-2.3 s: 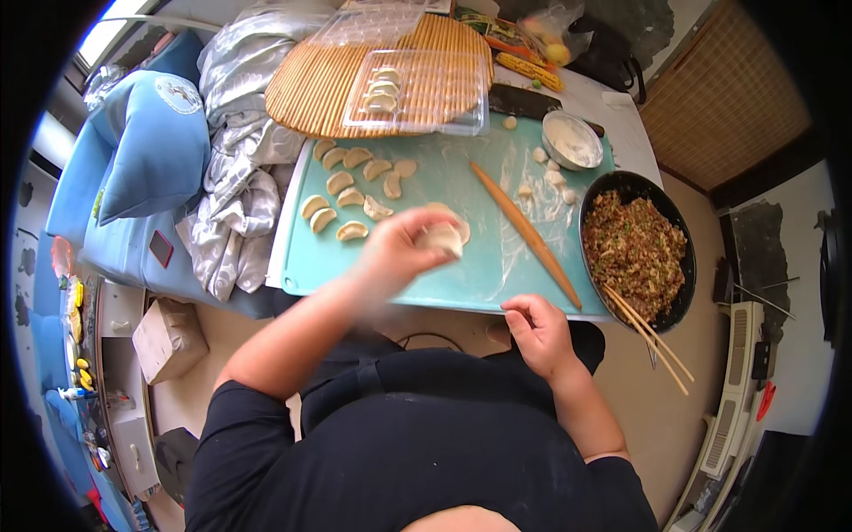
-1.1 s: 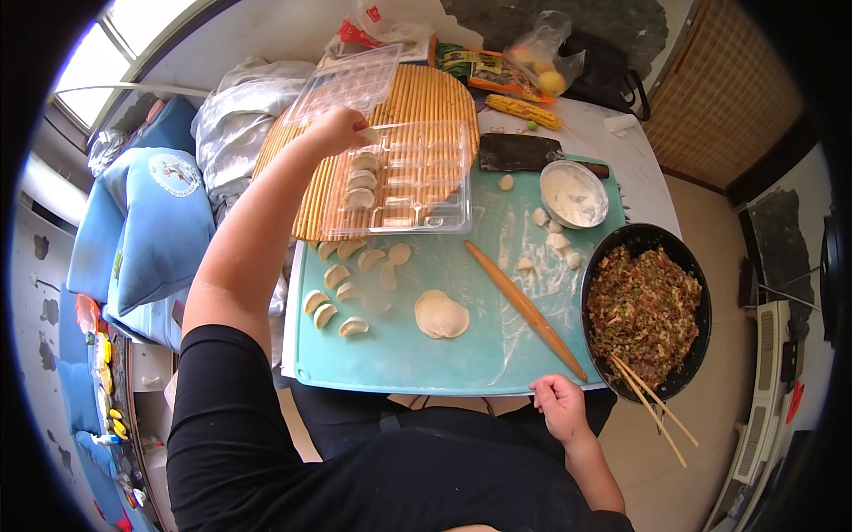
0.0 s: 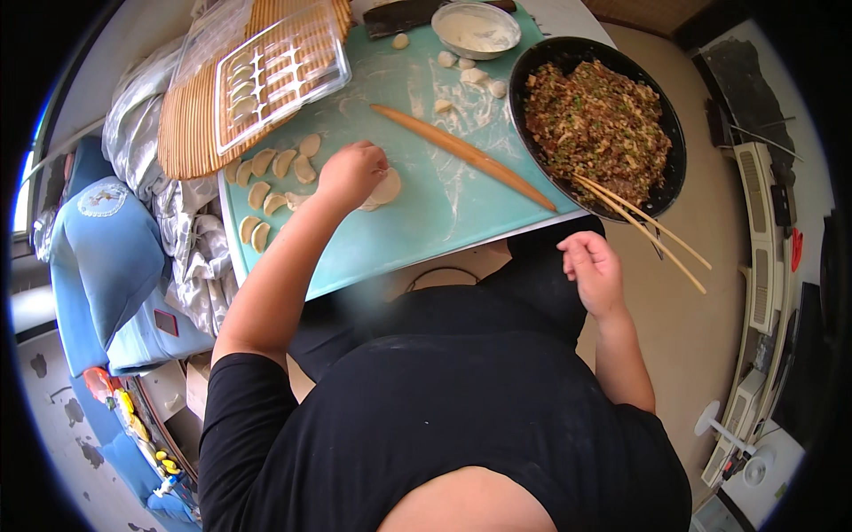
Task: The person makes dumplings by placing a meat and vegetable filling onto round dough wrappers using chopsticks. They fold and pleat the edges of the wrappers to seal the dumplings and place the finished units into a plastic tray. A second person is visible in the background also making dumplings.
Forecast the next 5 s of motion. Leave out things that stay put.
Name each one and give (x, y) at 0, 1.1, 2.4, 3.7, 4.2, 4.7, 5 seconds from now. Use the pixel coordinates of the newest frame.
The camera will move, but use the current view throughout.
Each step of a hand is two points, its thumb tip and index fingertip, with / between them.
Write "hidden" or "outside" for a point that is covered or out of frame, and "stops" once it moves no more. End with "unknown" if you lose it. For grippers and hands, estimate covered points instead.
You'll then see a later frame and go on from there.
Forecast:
round dough wrapper: (385, 188) (447, 218) (507, 205) (547, 139) (550, 143) (558, 153) (555, 155)
pair of long wooden chopsticks: (644, 229) (645, 209) (648, 190) (621, 238) (672, 211) (690, 220) (686, 207)
left hand: (381, 172)/(380, 165) (443, 211)/(448, 198) (505, 196)/(516, 189) (513, 110)/(556, 114) (517, 117)/(553, 119) (529, 122)/(562, 131) (528, 122)/(562, 133)
right hand: (569, 244)/(562, 247) (690, 214)/(682, 212) (642, 167)/(624, 166) (614, 226)/(621, 209) (693, 205)/(676, 193) (720, 234)/(702, 212) (728, 217)/(707, 202)

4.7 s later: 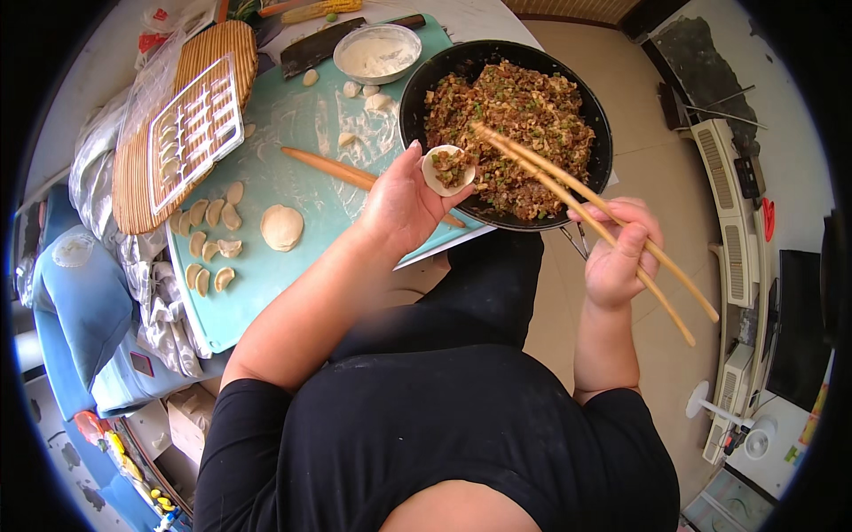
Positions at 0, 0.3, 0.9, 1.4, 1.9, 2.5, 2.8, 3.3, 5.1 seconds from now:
round dough wrapper: (449, 169) (444, 172) (450, 179) (453, 178) (446, 182) (454, 209) (444, 214) (424, 212) (395, 230)
pair of long wooden chopsticks: (596, 217) (599, 201) (597, 183) (577, 209) (606, 190) (568, 202) (565, 202) (547, 214) (518, 228)
left hand: (415, 143)/(455, 144) (413, 144)/(454, 146) (418, 148)/(466, 158) (419, 150)/(464, 152) (413, 151)/(459, 152) (418, 169)/(472, 184) (409, 177)/(464, 188) (384, 178)/(441, 186) (352, 200)/(409, 205)
right hand: (637, 227)/(612, 206) (654, 204)/(624, 191) (651, 184)/(623, 175) (630, 211)/(600, 202) (646, 182)/(618, 178) (629, 179)/(597, 185) (630, 178)/(598, 184) (614, 184)/(578, 193) (585, 201)/(543, 207)

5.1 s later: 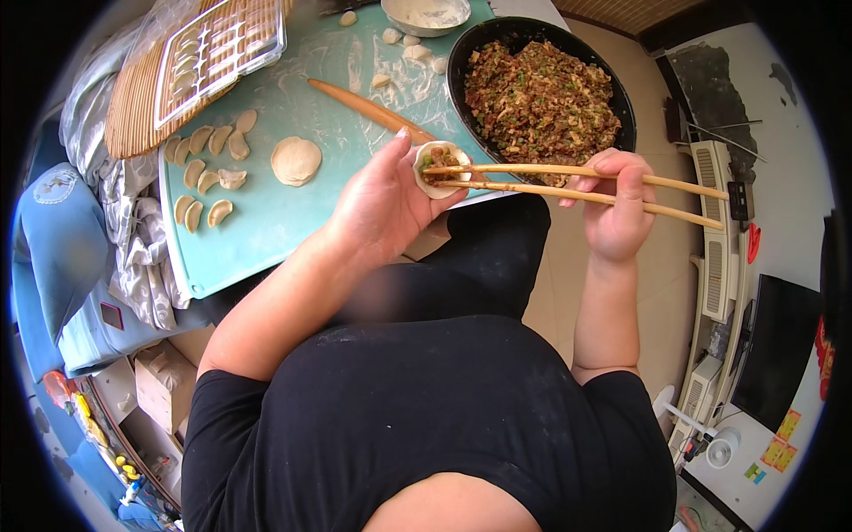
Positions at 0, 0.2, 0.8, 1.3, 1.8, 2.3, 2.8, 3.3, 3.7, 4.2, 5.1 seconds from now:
round dough wrapper: (442, 169) (442, 169) (450, 176) (466, 206) (461, 202) (424, 190) (412, 206) (398, 213) (351, 215) (376, 226) (352, 267)
pair of long wooden chopsticks: (575, 182) (571, 182) (598, 180) (587, 189) (570, 181) (594, 188) (579, 197) (542, 174) (587, 189) (579, 196) (579, 196)
left hand: (404, 129)/(458, 147) (403, 129)/(458, 146) (412, 131)/(470, 154) (441, 152)/(493, 188) (430, 148)/(486, 184) (401, 157)/(442, 170) (387, 173)/(433, 184) (372, 182)/(418, 191) (324, 190)/(370, 191) (348, 197)/(400, 201) (337, 244)/(372, 228)
right hand: (639, 169)/(602, 168) (640, 168)/(602, 168) (670, 168)/(640, 168) (646, 158)/(618, 170) (633, 154)/(606, 163) (601, 165)/(589, 171) (555, 194)/(544, 179) (451, 134)/(486, 91) (533, 145)/(535, 147) (499, 235)/(498, 229) (370, 283)/(362, 278)

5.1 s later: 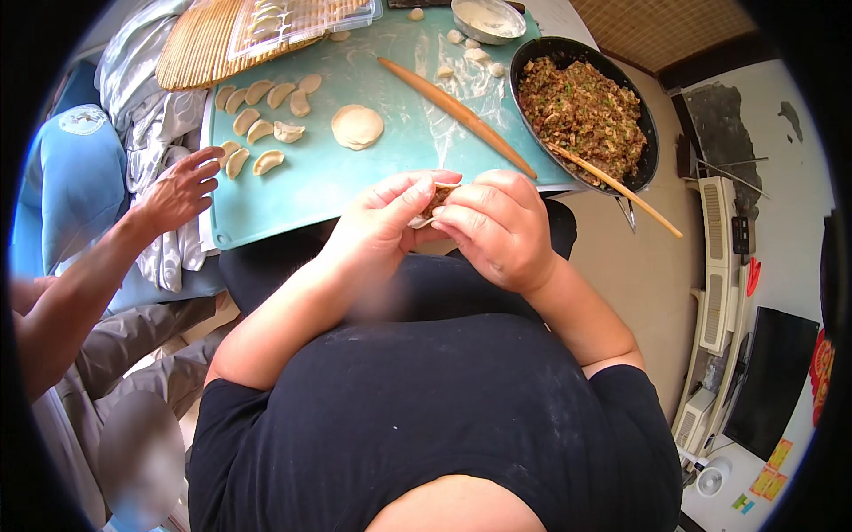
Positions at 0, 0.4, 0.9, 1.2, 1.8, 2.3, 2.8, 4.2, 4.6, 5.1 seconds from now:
round dough wrapper: (434, 206) (421, 220) (420, 234) (415, 236) (411, 232) (411, 211) (412, 212) (404, 208) (407, 211) (408, 222)
left hand: (426, 181)/(453, 178) (442, 244)/(446, 191) (436, 245)/(441, 177) (437, 249)/(438, 180) (427, 245)/(430, 200) (420, 235)/(419, 186) (419, 238)/(419, 188) (418, 226)/(416, 179) (423, 231)/(423, 182) (427, 238)/(415, 179)
right hand: (449, 224)/(448, 213) (447, 224)/(453, 210) (442, 230)/(441, 210) (440, 235)/(441, 220) (441, 229)/(442, 215) (452, 212)/(454, 217) (436, 231)/(450, 219) (432, 220)/(439, 200) (435, 216)/(442, 201) (428, 228)/(423, 199)

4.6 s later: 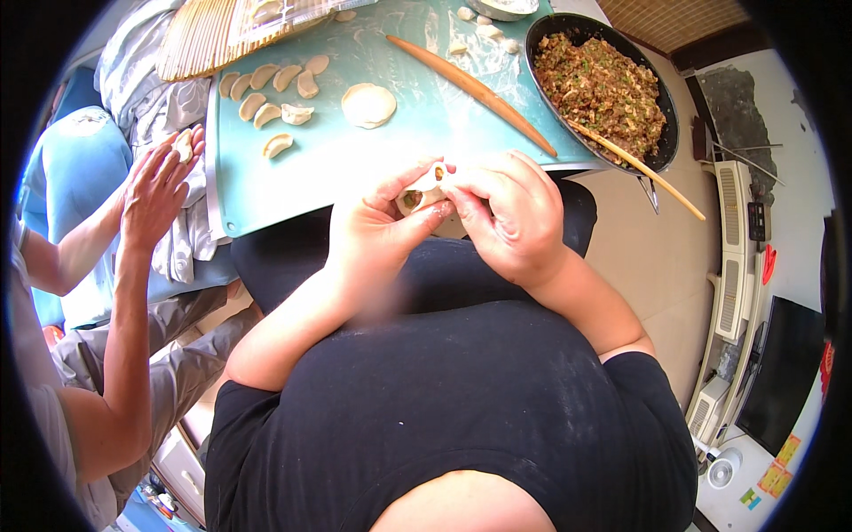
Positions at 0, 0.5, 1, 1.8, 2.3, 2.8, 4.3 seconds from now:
round dough wrapper: (425, 189) (426, 200) (429, 208) (446, 193) (443, 194) (441, 197) (439, 180)
left hand: (443, 210)/(440, 158) (446, 217)/(433, 155) (449, 223)/(440, 159) (435, 199)/(447, 170) (434, 194)/(441, 174) (434, 194)/(443, 177) (416, 183)/(413, 148)
right hand: (455, 193)/(462, 176) (447, 206)/(442, 175) (456, 203)/(449, 184) (465, 188)/(464, 174) (461, 199)/(458, 181) (462, 198)/(459, 180) (452, 203)/(449, 158)

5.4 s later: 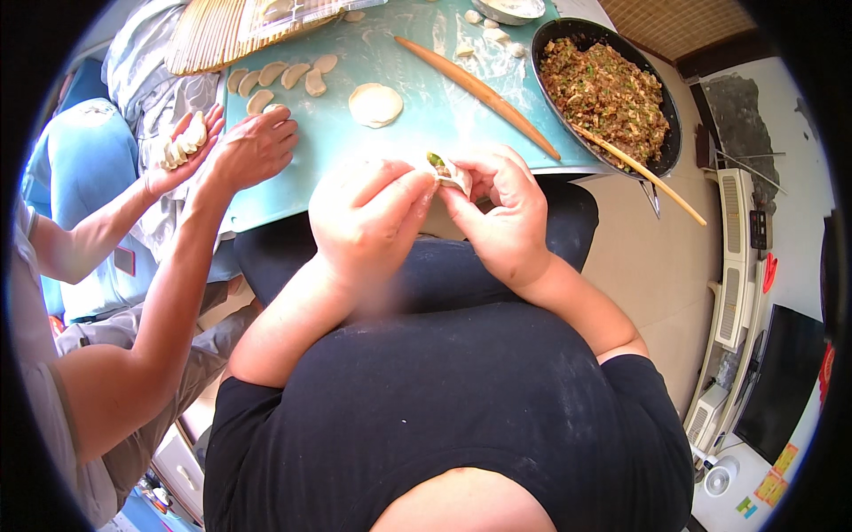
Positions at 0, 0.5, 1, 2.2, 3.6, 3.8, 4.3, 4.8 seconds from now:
round dough wrapper: (447, 174) (447, 178) (454, 172) (456, 185) (449, 185) (446, 187) (435, 174) (434, 185)
left hand: (423, 185)/(425, 175) (416, 178)/(421, 159) (434, 191)/(438, 157) (434, 189)/(437, 168) (433, 196)/(438, 175) (437, 198)/(442, 181) (435, 192)/(438, 153) (429, 178)/(433, 147)
right hand: (446, 190)/(451, 159) (446, 195)/(451, 164) (450, 188)/(456, 158) (446, 196)/(451, 166) (445, 200)/(450, 168) (442, 202)/(447, 173) (452, 183)/(460, 164) (444, 186)/(442, 182)

